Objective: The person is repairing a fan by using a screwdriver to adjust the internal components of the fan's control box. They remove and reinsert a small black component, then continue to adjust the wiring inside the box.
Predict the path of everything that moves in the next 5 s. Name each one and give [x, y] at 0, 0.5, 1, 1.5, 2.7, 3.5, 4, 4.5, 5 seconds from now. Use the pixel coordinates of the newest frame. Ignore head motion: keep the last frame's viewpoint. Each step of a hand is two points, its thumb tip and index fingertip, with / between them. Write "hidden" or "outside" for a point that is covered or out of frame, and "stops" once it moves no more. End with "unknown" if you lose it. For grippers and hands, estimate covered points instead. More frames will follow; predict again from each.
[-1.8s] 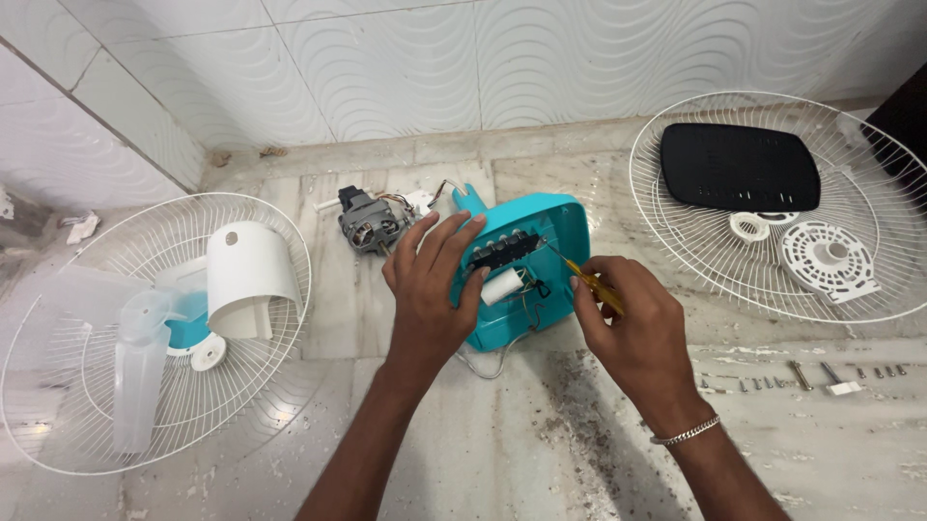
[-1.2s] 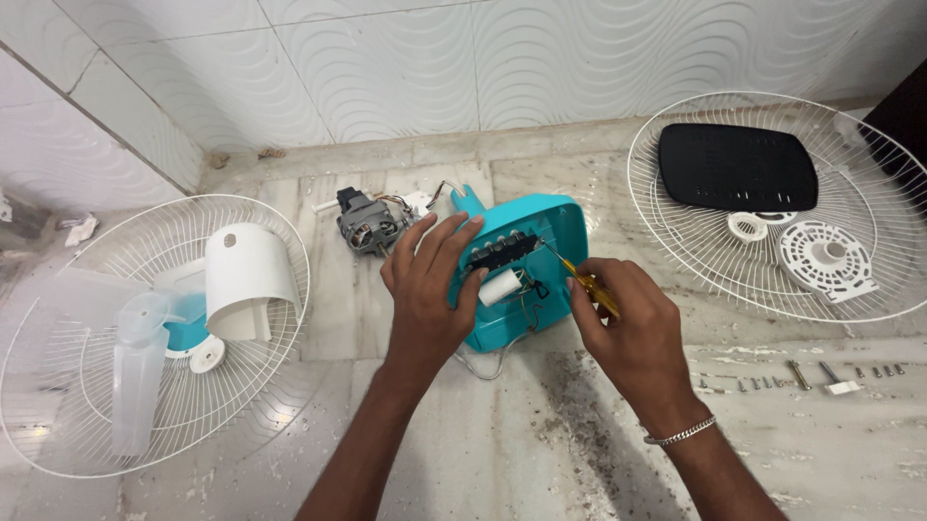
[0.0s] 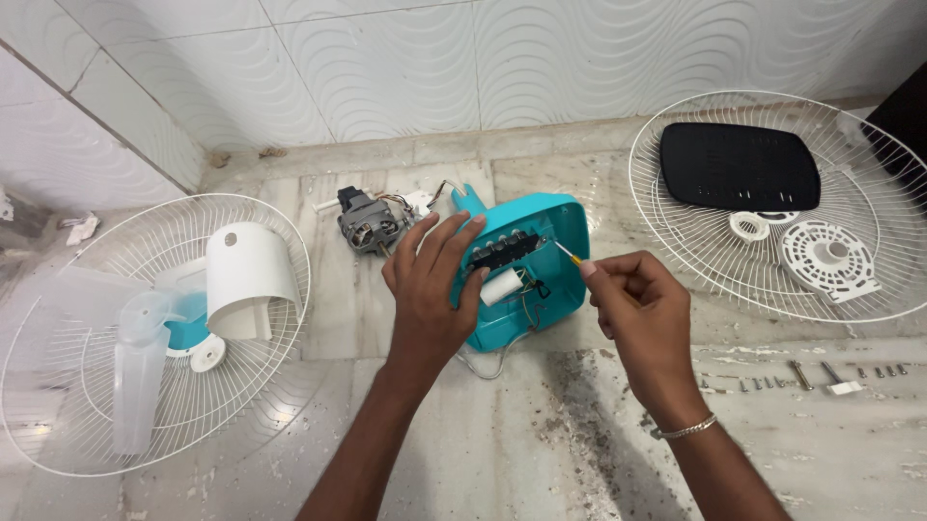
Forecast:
right hand: [589, 269]/[591, 277] [571, 281]/[581, 273] [571, 281]/[581, 277] [591, 268]/[591, 276] [568, 282]/[575, 270] [594, 268]/[590, 282] [573, 279]/[582, 272] stops

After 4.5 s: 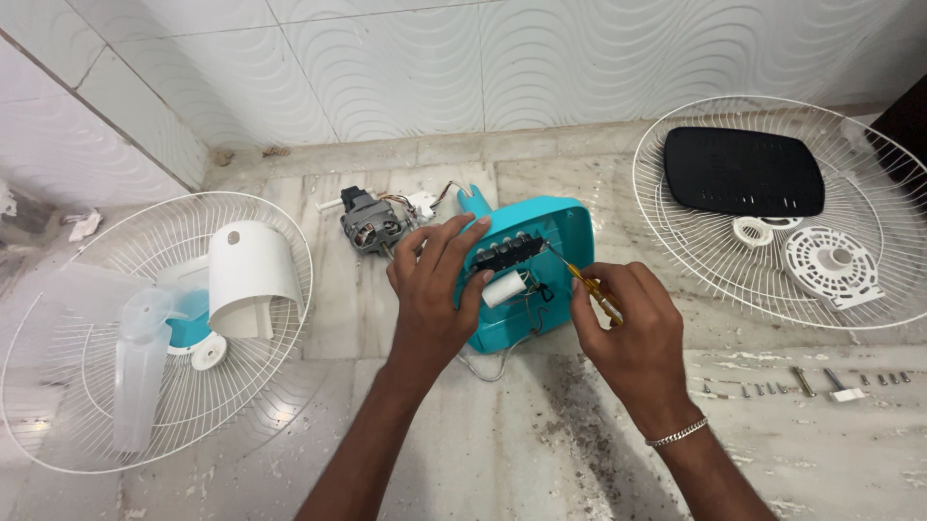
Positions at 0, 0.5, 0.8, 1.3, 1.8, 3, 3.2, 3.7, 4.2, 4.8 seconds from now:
right hand: [578, 284]/[586, 275] [577, 283]/[585, 275] [575, 284]/[583, 275] [580, 276]/[576, 287] [594, 270]/[595, 278] [573, 286]/[583, 273] [572, 287]/[580, 275] [582, 278]/[578, 293] [598, 266]/[596, 285] [572, 279]/[582, 271]

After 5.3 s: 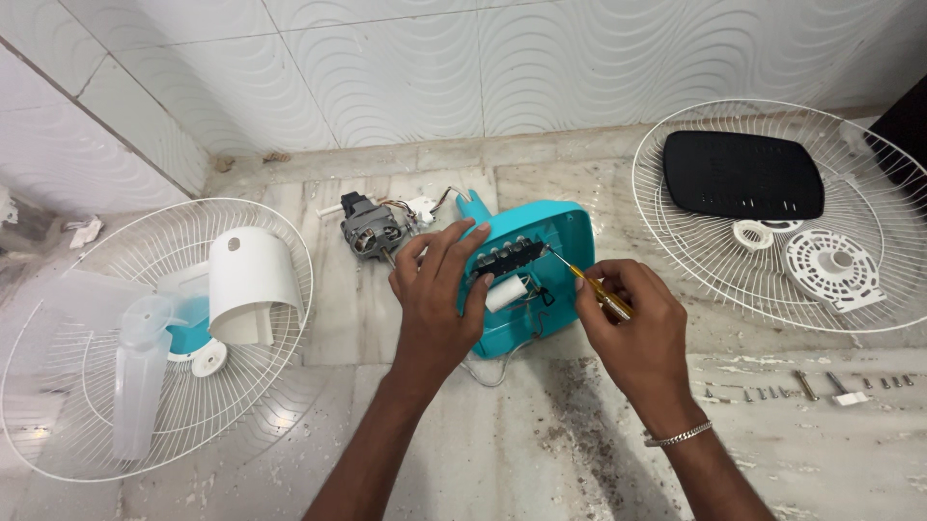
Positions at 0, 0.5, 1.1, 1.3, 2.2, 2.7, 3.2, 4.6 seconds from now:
yellow-handled screwdriver: [592, 285] [584, 285] [581, 288] [579, 288] [590, 295] [684, 355] [650, 403] [651, 408]
left hand: [487, 281]/[485, 231] [486, 282]/[486, 232] [487, 281]/[487, 233] [487, 281]/[488, 232] [486, 286]/[486, 238] [485, 289]/[481, 240] [489, 293]/[484, 238] [486, 307]/[498, 238]
right hand: [580, 281]/[591, 273] [574, 283]/[581, 286] [584, 276]/[573, 290] [584, 277]/[575, 293] [602, 282]/[586, 295] [683, 356]/[684, 356] [647, 405]/[663, 400] [718, 395]/[721, 396]

